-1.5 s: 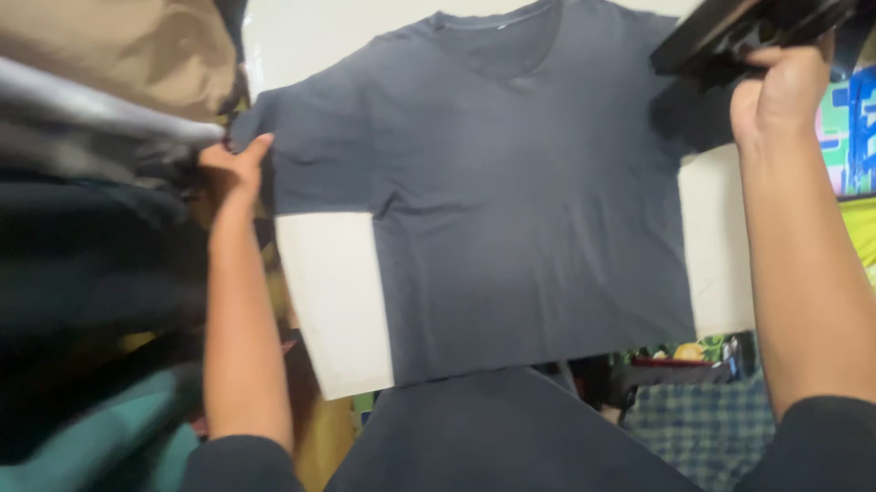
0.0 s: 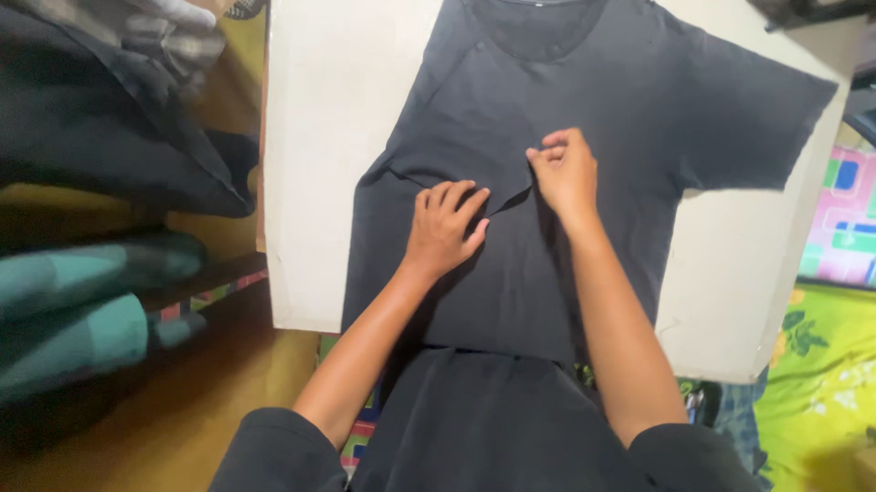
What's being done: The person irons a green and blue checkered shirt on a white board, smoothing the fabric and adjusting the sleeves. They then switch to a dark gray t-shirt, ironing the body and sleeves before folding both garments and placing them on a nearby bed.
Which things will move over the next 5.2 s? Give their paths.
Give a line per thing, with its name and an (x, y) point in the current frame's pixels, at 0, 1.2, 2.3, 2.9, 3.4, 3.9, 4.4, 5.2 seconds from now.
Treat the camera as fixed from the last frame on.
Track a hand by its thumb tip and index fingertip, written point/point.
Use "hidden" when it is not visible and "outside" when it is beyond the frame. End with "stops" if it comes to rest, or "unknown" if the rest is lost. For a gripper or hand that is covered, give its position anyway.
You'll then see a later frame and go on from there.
black and silver clothes iron: (810, 12) (810, 12) (810, 12) outside (608, 31) (468, 89) (420, 123) (473, 111)
left hand: (484, 218)/(484, 192) (384, 184)/(376, 161) (509, 70)/(480, 19) (548, 212)/(528, 166) (386, 189)/(365, 155) (359, 189)/(347, 165) (354, 190)/(346, 176) (353, 188)/(347, 178)
right hand: (533, 147)/(548, 142) (421, 30)/outside (514, 177)/(515, 146) outside (622, 32)/(635, 22) (462, 64)/(484, 67) (414, 105)/(438, 113) (472, 91)/(499, 85)

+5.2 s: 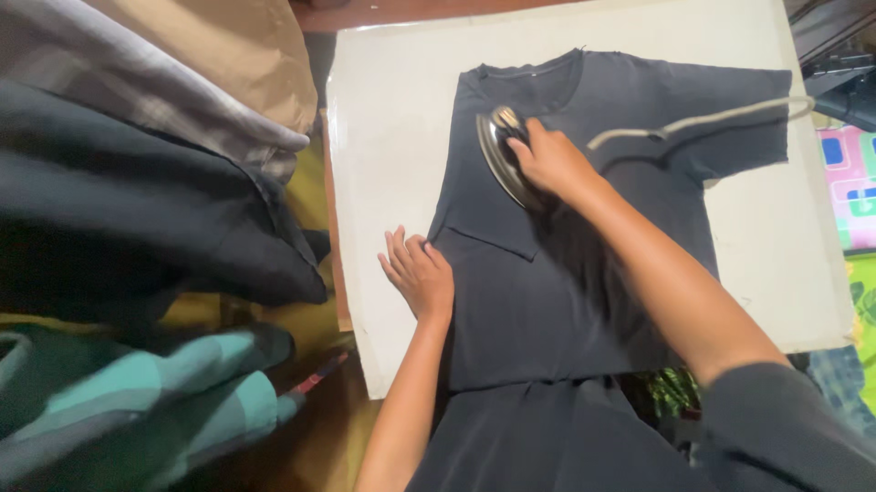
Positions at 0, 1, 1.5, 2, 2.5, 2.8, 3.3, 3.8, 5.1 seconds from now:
dark gray t-shirt: (568, 219) (565, 211) (565, 211) (563, 208) (547, 219) (556, 216) (556, 215) (553, 210) (557, 218)
black and silver clothes iron: (513, 160) (713, 106) (761, 16) (757, 36) (757, 36) (757, 36) (757, 36) (757, 36) (670, 159)
left hand: (428, 247)/(421, 240) (457, 254)/(440, 225) (771, 165)/(777, 126) (716, 139)/(700, 133) (626, 204)/(622, 221) (633, 206)/(617, 214) (593, 183)/(593, 162) (603, 192)/(593, 151) (581, 178)/(575, 145)
right hand: (513, 142)/(531, 134) (748, 119)/(749, 104) (781, 25)/outside (805, 42)/(840, 8) (685, 206)/(671, 170) (679, 193)/(666, 159) (622, 116)/(633, 75) (640, 197)/(656, 156) (687, 126)/(682, 145)

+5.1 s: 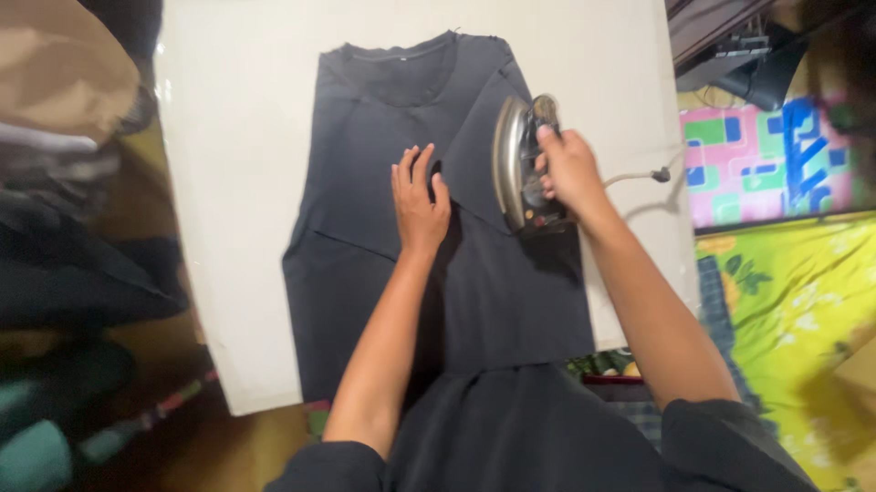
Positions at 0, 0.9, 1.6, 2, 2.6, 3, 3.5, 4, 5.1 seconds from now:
dark gray t-shirt: (431, 219) (423, 230) (427, 224) (432, 226) (429, 214) (434, 220) (472, 278) (527, 389) outside
black and silver clothes iron: (530, 164) (477, 161) (511, 156) (520, 180) (663, 56) (661, 101) (679, 113) hidden hidden
left hand: (443, 181)/(434, 146) (415, 204)/(437, 183) (415, 204)/(435, 184) (417, 207)/(433, 189) (460, 206)/(439, 171) (446, 203)/(450, 181) (506, 303)/(509, 289) outside/(628, 465) outside
right hand: (547, 130)/(546, 147) (489, 128)/(505, 143) (521, 133)/(541, 140) (520, 162)/(538, 159) (652, 90)/(667, 57) (630, 141)/(643, 133) (552, 310)/(567, 244) (654, 479)/(642, 454) outside

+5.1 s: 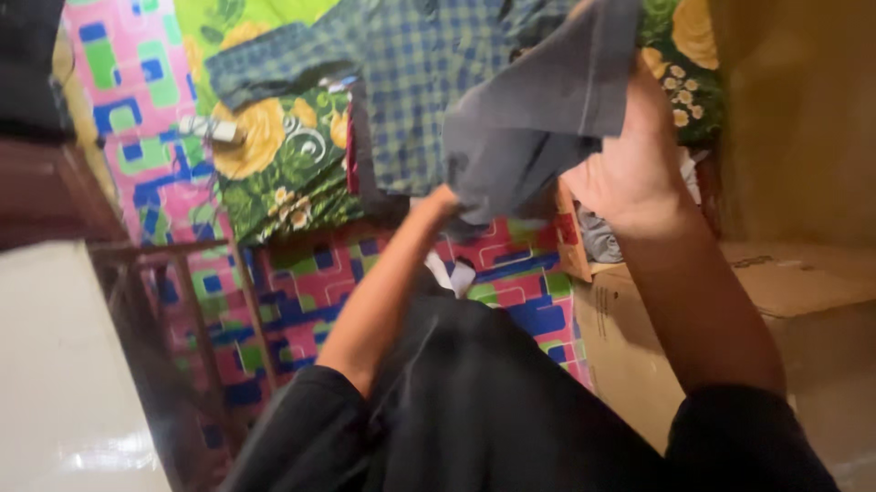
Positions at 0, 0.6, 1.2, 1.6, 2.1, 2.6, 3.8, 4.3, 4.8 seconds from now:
dark gray t-shirt: (534, 123) (570, 88) (476, 38) (477, 59) (471, 57) outside (445, 94) (438, 96) (434, 102)
left hand: (494, 187)/(502, 153) (403, 104)/(399, 69) (450, 41)/(471, 2) (439, 34)/(430, 10) (359, 37)/(363, 18) outside (335, 20)/(330, 26) (399, 112)/(374, 100) (339, 90)/(318, 76)
right hand: (634, 56)/(597, 61) (842, 2)/(819, 8) (599, 68)/(619, 14) (532, 25)/(532, 7) outside outside (587, 14)/(589, 29) (498, 111)/(516, 94) (523, 34)/(535, 23)

